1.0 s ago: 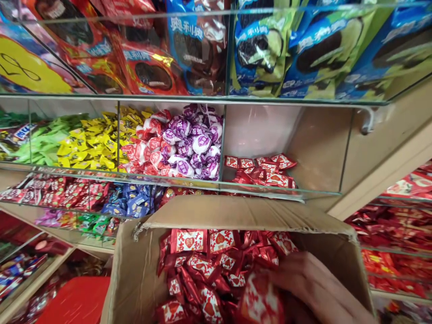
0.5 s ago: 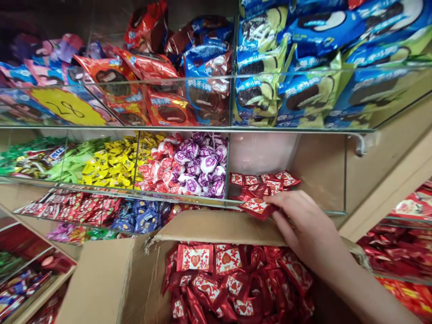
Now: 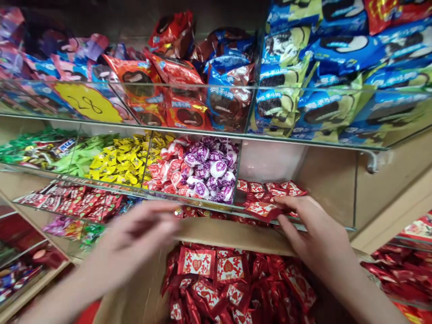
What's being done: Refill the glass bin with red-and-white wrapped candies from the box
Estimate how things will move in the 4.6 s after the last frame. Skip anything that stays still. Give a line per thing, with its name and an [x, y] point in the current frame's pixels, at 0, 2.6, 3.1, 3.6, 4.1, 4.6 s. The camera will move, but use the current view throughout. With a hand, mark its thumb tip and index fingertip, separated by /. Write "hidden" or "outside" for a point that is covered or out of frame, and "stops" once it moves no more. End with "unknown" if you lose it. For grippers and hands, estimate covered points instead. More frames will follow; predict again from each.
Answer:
bunch of red-and-white wrapped candies: [263, 210] [261, 223] [264, 222] [278, 194] [252, 167] [242, 182]
left hand: [190, 229]/[200, 207] [255, 203]/[258, 203] [250, 232]/[245, 215] [188, 225]/[212, 224] [194, 225]/[211, 226] [192, 225]/[216, 221]

